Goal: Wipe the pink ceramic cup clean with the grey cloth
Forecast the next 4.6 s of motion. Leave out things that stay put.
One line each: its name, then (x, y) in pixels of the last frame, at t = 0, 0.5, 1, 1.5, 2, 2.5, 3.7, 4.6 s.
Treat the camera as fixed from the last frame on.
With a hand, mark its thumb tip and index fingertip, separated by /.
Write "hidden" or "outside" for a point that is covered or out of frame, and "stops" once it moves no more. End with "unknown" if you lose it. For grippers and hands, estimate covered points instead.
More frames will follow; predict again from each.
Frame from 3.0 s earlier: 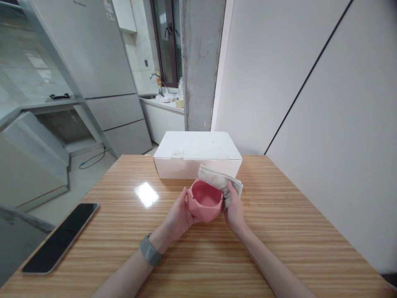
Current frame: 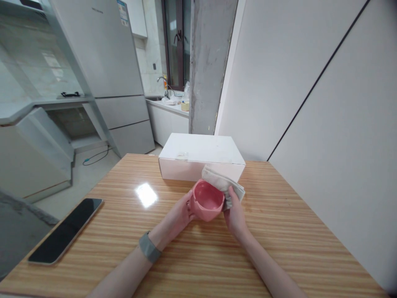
pink ceramic cup: (208, 200) (207, 205) (203, 196) (208, 206) (203, 196) (206, 201) (210, 201) (201, 197)
left hand: (193, 190)/(203, 192) (194, 196)/(201, 198) (197, 196)/(202, 191) (195, 196)/(201, 200) (195, 194)/(200, 191) (190, 189)/(201, 190) (193, 192)/(201, 197) (202, 205)/(193, 180)
right hand: (229, 185)/(222, 181) (226, 184)/(220, 181) (220, 190)/(217, 183) (227, 185)/(222, 182) (221, 189)/(217, 182) (227, 188)/(221, 181) (227, 187)/(222, 183) (222, 190)/(216, 183)

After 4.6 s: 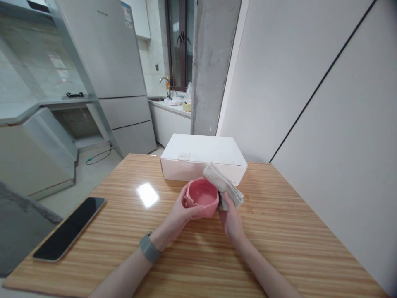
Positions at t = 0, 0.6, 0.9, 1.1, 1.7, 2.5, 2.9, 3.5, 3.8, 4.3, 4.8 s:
pink ceramic cup: (202, 198) (204, 202) (202, 201) (199, 198) (210, 193) (200, 194) (199, 197) (206, 197) (205, 197) (200, 198) (206, 197)
grey cloth: (223, 185) (224, 190) (222, 190) (221, 192) (230, 187) (223, 191) (221, 192) (228, 189) (227, 191) (223, 193) (227, 190)
left hand: (203, 207)/(194, 181) (191, 191)/(205, 189) (189, 190)/(203, 189) (188, 188)/(199, 187) (196, 193)/(204, 188) (192, 192)/(196, 185) (195, 196)/(186, 181) (191, 195)/(201, 187) (192, 194)/(202, 187) (199, 198)/(193, 184) (194, 194)/(197, 184)
right hand: (224, 192)/(218, 184) (228, 188)/(214, 185) (224, 189)/(211, 187) (220, 197)/(214, 190) (234, 187)/(225, 184) (225, 192)/(219, 188) (222, 195)/(218, 188) (231, 192)/(222, 185) (229, 194)/(221, 188) (223, 197)/(220, 191) (229, 190)/(218, 187)

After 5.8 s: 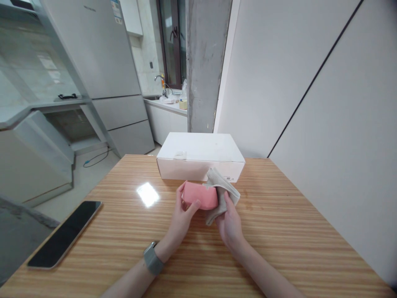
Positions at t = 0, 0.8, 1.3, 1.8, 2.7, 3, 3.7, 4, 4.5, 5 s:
pink ceramic cup: (200, 196) (202, 196) (199, 196) (206, 196) (201, 197) (199, 197) (202, 200) (199, 196) (199, 197) (208, 196)
grey cloth: (222, 190) (224, 190) (222, 191) (227, 187) (224, 188) (221, 192) (223, 187) (222, 189) (222, 188) (229, 184)
left hand: (196, 196)/(188, 183) (195, 197)/(196, 184) (206, 205)/(187, 180) (195, 197)/(193, 180) (203, 206)/(189, 183) (203, 202)/(188, 184) (195, 204)/(197, 181) (193, 196)/(193, 181) (204, 203)/(186, 180) (197, 199)/(190, 179)
right hand: (223, 190)/(218, 186) (227, 186)/(216, 186) (225, 188)/(215, 186) (232, 184)/(222, 182) (228, 189)/(218, 182) (224, 191)/(216, 185) (229, 186)/(216, 182) (226, 188)/(217, 182) (226, 189)/(217, 183) (236, 182)/(225, 177)

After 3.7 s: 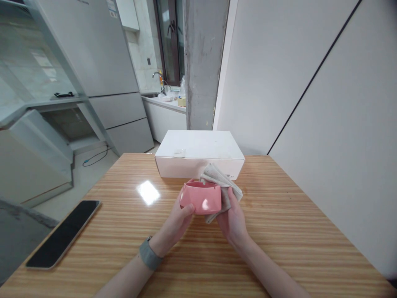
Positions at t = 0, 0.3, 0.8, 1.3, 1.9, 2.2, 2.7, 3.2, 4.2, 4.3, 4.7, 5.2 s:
pink ceramic cup: (202, 198) (198, 194) (198, 195) (208, 194) (202, 195) (200, 195) (203, 193) (206, 197) (209, 197) (208, 198) (204, 202) (204, 206)
left hand: (194, 202)/(196, 179) (192, 194)/(192, 179) (203, 201)/(185, 178) (196, 198)/(189, 177) (199, 200)/(190, 179) (203, 203)/(187, 177) (193, 196)/(187, 178) (208, 211)/(190, 177) (204, 205)/(194, 180) (205, 208)/(194, 180) (202, 209)/(192, 178) (203, 210)/(197, 182)
right hand: (228, 184)/(216, 179) (226, 186)/(216, 180) (225, 187)/(216, 181) (236, 180)/(225, 174) (226, 184)/(215, 178) (224, 185)/(214, 178) (228, 183)/(218, 176) (234, 181)/(221, 174) (233, 179)/(221, 176) (232, 180)/(220, 177) (224, 183)/(219, 181) (234, 181)/(226, 178)

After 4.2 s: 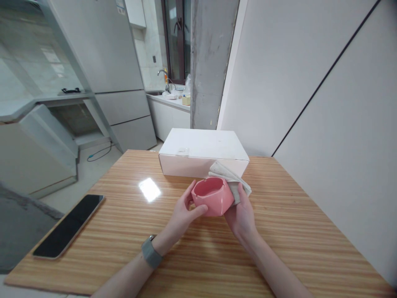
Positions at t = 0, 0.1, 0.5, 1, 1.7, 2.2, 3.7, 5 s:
pink ceramic cup: (212, 197) (211, 198) (206, 202) (207, 206) (202, 198) (196, 196) (202, 194) (202, 202)
grey cloth: (231, 179) (229, 180) (225, 184) (225, 186) (222, 187) (218, 188) (224, 186) (217, 193)
left hand: (207, 205)/(197, 179) (207, 207)/(197, 179) (205, 208)/(195, 177) (206, 210)/(200, 182) (196, 193)/(194, 183) (193, 190)/(188, 182) (202, 197)/(188, 179) (208, 208)/(195, 180)
right hand: (237, 180)/(224, 176) (236, 181)/(223, 177) (227, 184)/(222, 181) (237, 182)/(229, 178) (225, 185)/(215, 182) (223, 188)/(216, 182) (228, 188)/(222, 180) (216, 202)/(213, 189)

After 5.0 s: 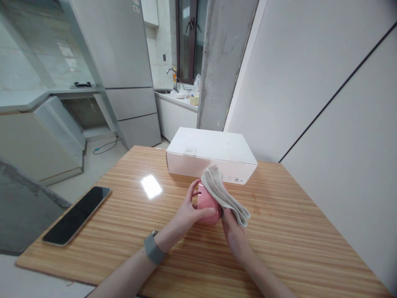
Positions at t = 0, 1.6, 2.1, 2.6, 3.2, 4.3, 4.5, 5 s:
pink ceramic cup: (208, 204) (203, 198) (197, 194) (204, 194) (201, 193) (203, 195) (199, 192) (204, 196)
grey cloth: (224, 195) (222, 195) (216, 199) (224, 196) (222, 197) (225, 197) (219, 199) (237, 188)
left hand: (214, 210)/(201, 181) (205, 196)/(203, 182) (198, 187)/(199, 176) (200, 190)/(204, 185) (193, 182)/(204, 181) (203, 195)/(209, 187) (194, 185)/(208, 185) (194, 185)/(207, 184)
right hand: (223, 205)/(220, 191) (223, 204)/(217, 192) (217, 213)/(208, 199) (224, 204)/(217, 192) (224, 208)/(216, 197) (228, 206)/(220, 194) (223, 212)/(213, 201) (249, 184)/(240, 177)

